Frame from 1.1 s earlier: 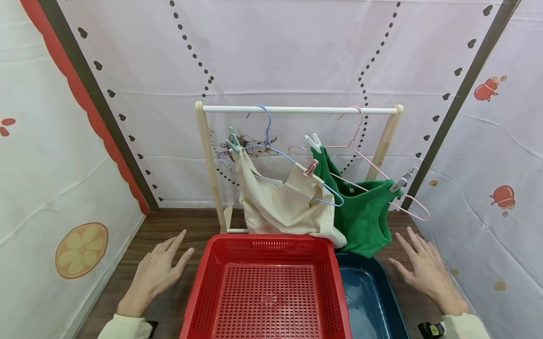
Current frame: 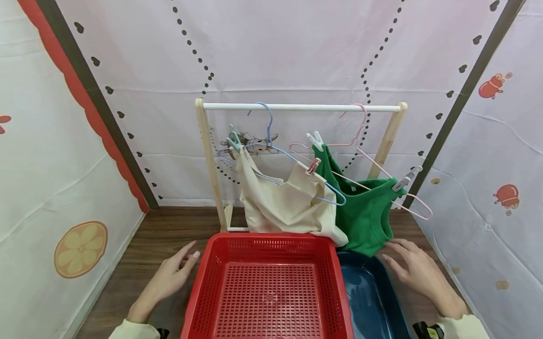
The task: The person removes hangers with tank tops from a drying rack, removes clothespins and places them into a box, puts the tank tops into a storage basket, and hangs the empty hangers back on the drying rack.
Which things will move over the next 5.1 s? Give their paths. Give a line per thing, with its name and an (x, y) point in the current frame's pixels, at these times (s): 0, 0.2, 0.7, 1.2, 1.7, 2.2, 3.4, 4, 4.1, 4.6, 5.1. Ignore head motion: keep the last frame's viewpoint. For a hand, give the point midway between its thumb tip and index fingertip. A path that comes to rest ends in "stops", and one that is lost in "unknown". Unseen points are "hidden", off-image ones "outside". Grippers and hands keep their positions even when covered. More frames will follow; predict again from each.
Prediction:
left hand: (189, 245) (191, 247) (197, 250) (204, 248) (206, 243) stops
right hand: (372, 249) (368, 251) (360, 250) (356, 249) (353, 247) (347, 244) (335, 198) (316, 185) (313, 184) (300, 183) (296, 183)

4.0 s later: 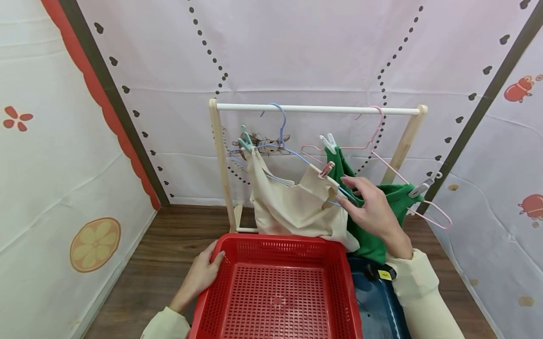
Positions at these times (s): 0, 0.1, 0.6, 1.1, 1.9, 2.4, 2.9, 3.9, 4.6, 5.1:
blue wire hanger: (283, 149) (283, 149) (283, 149) (281, 148) (283, 144) (285, 141) (289, 139) (306, 147) (317, 148) (323, 146)
cream tank top: (298, 209) (298, 209) (298, 209) (293, 210) (292, 209) (293, 207) (295, 205) (302, 214) (306, 220) (306, 223)
teal clothespin: (246, 142) (246, 142) (246, 142) (247, 141) (247, 138) (248, 132) (247, 129) (254, 134) (259, 134) (254, 130)
pink clothespin: (327, 170) (327, 170) (327, 170) (326, 171) (329, 169) (333, 166) (339, 168) (359, 179) (376, 185) (381, 188)
right hand: (328, 189) (326, 187) (312, 185) (307, 186) (312, 183) (316, 180) (323, 179) (343, 195) (354, 199) (358, 202)

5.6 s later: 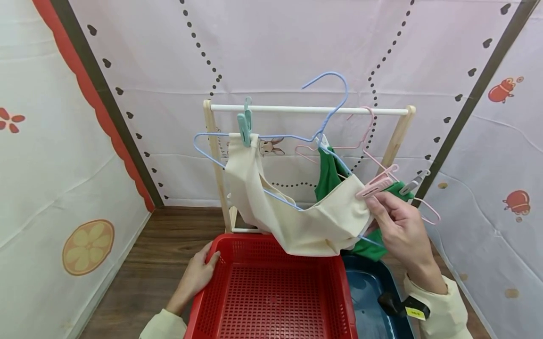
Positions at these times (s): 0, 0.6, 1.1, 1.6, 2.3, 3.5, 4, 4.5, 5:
blue wire hanger: (319, 143) (325, 136) (325, 134) (329, 133) (344, 123) (332, 138) (325, 150) (329, 153) (328, 157)
cream tank top: (299, 226) (296, 231) (291, 237) (288, 248) (286, 253) (283, 276) (283, 275) (288, 270) (289, 264)
teal clothespin: (245, 126) (241, 117) (232, 113) (227, 112) (231, 90) (222, 108) (228, 126) (243, 132) (254, 139)
pink clothespin: (377, 186) (385, 184) (389, 186) (397, 189) (411, 190) (401, 200) (390, 204) (390, 205) (384, 205)
right hand: (353, 201) (360, 199) (363, 202) (370, 207) (384, 209) (380, 221) (370, 224) (369, 223) (363, 221)

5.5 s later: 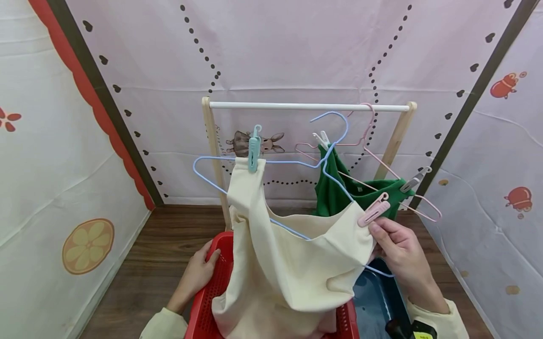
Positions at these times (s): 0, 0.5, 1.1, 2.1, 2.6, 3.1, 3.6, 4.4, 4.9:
blue wire hanger: (322, 168) (310, 185) (306, 193) (305, 197) (296, 200) (291, 208) stops
cream tank top: (288, 268) (286, 278) (286, 281) (286, 281) (284, 281) stops
teal clothespin: (254, 153) (245, 174) (246, 184) (252, 190) (247, 198) (244, 207) (244, 213) stops
pink clothespin: (374, 211) (359, 222) (353, 226) (347, 224) (338, 222) (333, 226) (330, 230) stops
right hand: (355, 225) (343, 234) (336, 237) (331, 235) (324, 233) (319, 237) (318, 242) stops

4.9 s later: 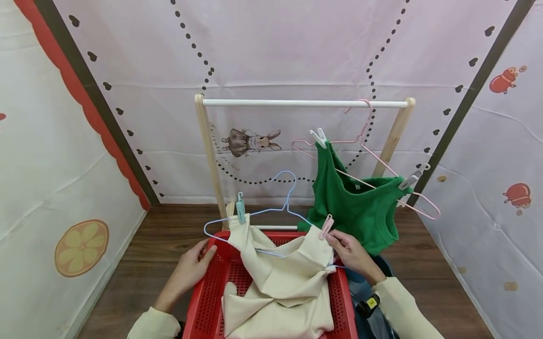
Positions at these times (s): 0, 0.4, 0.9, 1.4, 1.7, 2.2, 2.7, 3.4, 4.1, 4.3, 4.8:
left hand: (204, 241) (197, 231) (206, 220) (219, 209) (225, 206) (231, 205) (231, 205) (232, 208) (232, 214) (232, 217) (229, 219)

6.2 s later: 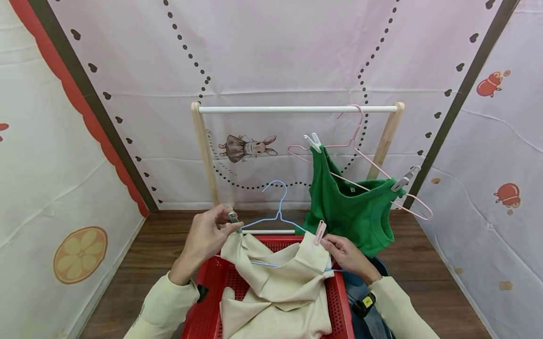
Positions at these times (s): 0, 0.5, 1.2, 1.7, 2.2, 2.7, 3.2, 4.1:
cream tank top: (277, 290) (278, 289) (279, 290) (279, 290) (281, 292) (282, 294) (289, 301) (289, 315)
teal clothespin: (233, 218) (240, 221) (255, 229) (272, 237) (291, 245) (307, 252) (317, 258) (331, 271)
left hand: (229, 222) (235, 226) (249, 229) (263, 234) (282, 243) (297, 250) (309, 258) (322, 272)

